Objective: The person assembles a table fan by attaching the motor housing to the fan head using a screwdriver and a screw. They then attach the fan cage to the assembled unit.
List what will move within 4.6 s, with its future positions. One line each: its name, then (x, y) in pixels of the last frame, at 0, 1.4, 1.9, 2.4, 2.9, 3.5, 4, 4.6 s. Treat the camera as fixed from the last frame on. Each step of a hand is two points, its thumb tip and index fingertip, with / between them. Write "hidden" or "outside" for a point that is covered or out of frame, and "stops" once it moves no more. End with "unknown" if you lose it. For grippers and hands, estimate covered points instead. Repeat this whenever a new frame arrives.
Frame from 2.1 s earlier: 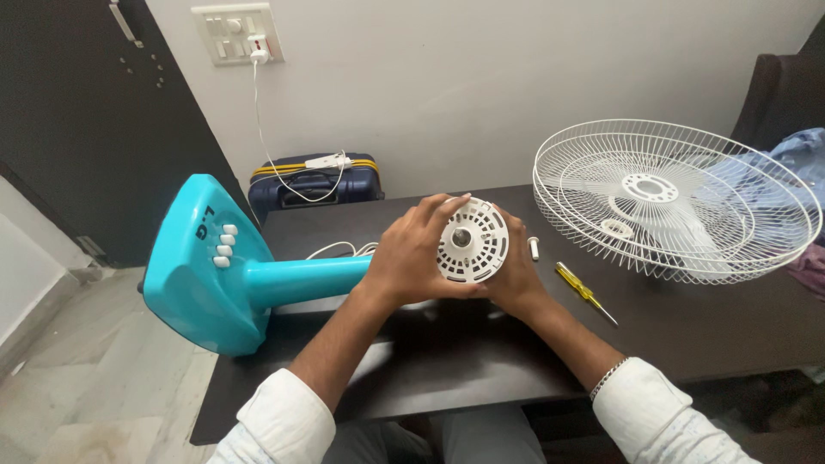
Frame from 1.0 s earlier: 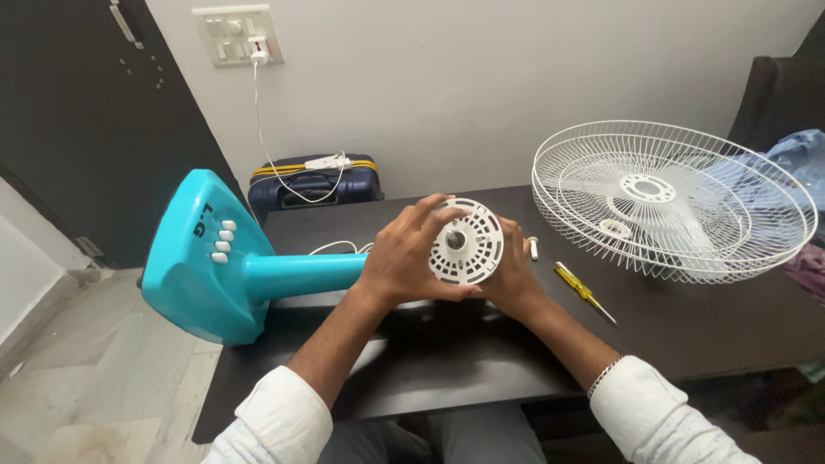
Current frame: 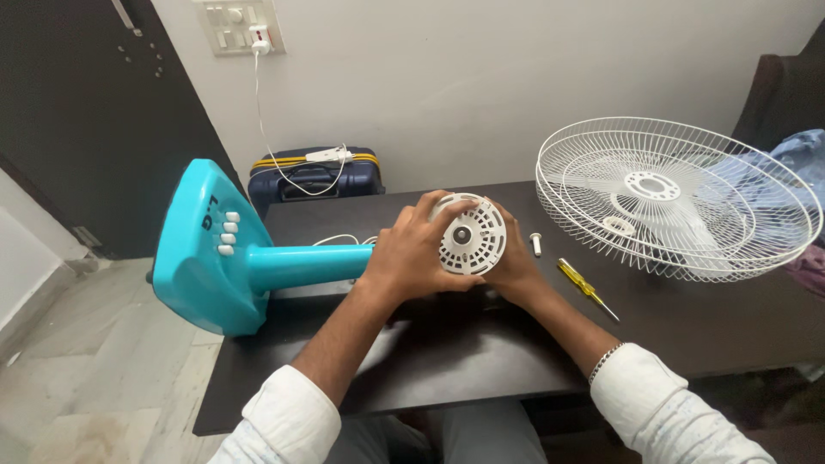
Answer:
teal table fan body with white motor housing: (318, 264) (321, 266) (321, 267) (307, 264) (308, 264) (303, 273) stops
left hand: (475, 284)/(474, 203) (493, 282)/(474, 202) (483, 298)/(473, 201) (430, 286)/(411, 229) (435, 267)/(428, 202) (435, 267)/(417, 211) (431, 256)/(404, 208) (435, 251)/(411, 203)
right hand: (456, 265)/(487, 201) (468, 260)/(497, 213) (456, 277)/(497, 214) (459, 279)/(501, 214) (459, 276)/(505, 209) (475, 260)/(519, 187) (475, 255)/(506, 194) (489, 226)/(504, 195)

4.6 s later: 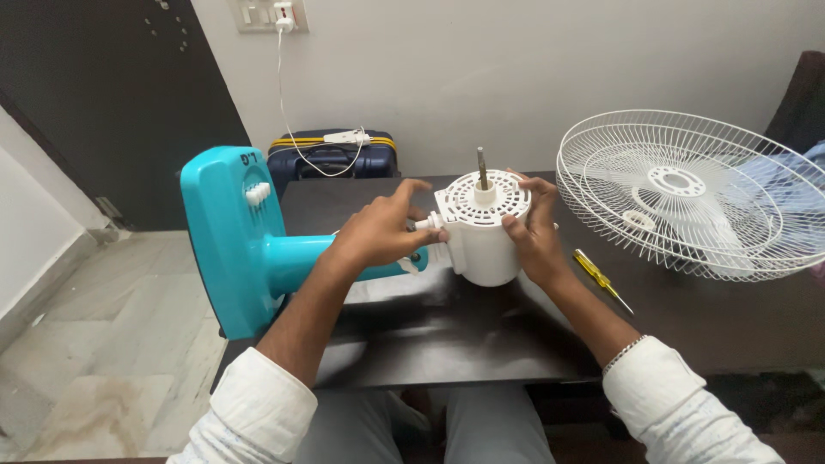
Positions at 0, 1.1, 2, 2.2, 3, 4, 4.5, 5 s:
teal table fan body with white motor housing: (312, 255) (306, 264) (308, 280) (313, 278) (320, 257) (336, 260) stops
left hand: (449, 239)/(426, 189) (430, 232)/(458, 220) (458, 277)/(431, 208) (445, 292)/(439, 212) (441, 306)/(444, 212) (491, 319)/(517, 220) (495, 315)/(527, 216) (498, 307)/(514, 211)
right hand: (505, 216)/(522, 185) (474, 260)/(535, 179) (471, 276)/(530, 203) (473, 288)/(548, 192) (476, 300)/(508, 215) (469, 296)/(505, 228) (469, 292)/(515, 219) (472, 286)/(513, 220)

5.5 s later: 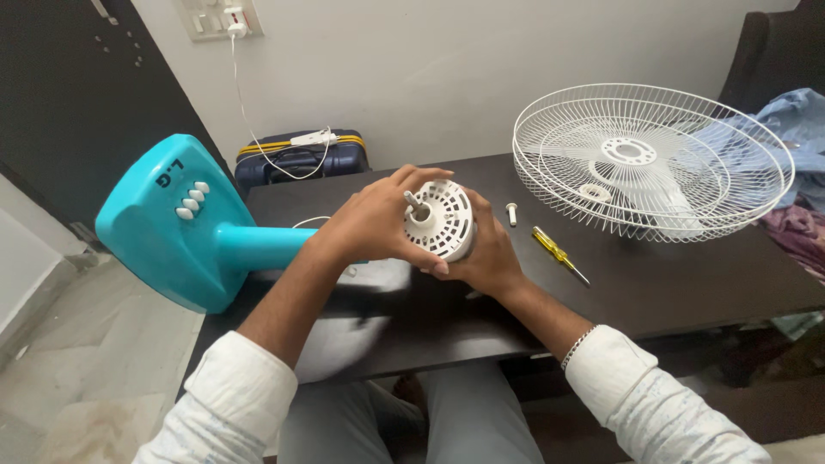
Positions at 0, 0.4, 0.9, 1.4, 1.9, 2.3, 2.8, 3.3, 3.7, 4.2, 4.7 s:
teal table fan body with white motor housing: (284, 247) (282, 247) (285, 246) (288, 247) (290, 246) (259, 246) (248, 246) (243, 247) (253, 252) (254, 251) (263, 254)
left hand: (442, 278)/(450, 174) (439, 269)/(418, 165) (447, 265)/(404, 170) (458, 250)/(411, 169) (455, 244)/(408, 168) (391, 255)/(379, 192) (385, 239)/(368, 218) (383, 238)/(367, 214) (394, 265)/(391, 186) (393, 265)/(391, 195) (392, 257)/(364, 206)
right hand: (425, 268)/(463, 189) (422, 262)/(464, 191) (424, 259)/(459, 203) (427, 246)/(466, 193) (426, 243)/(465, 185) (425, 253)/(464, 188) (429, 258)/(466, 197) (425, 261)/(464, 200) (423, 262)/(464, 207) (424, 264)/(464, 208) (423, 263)/(469, 201)

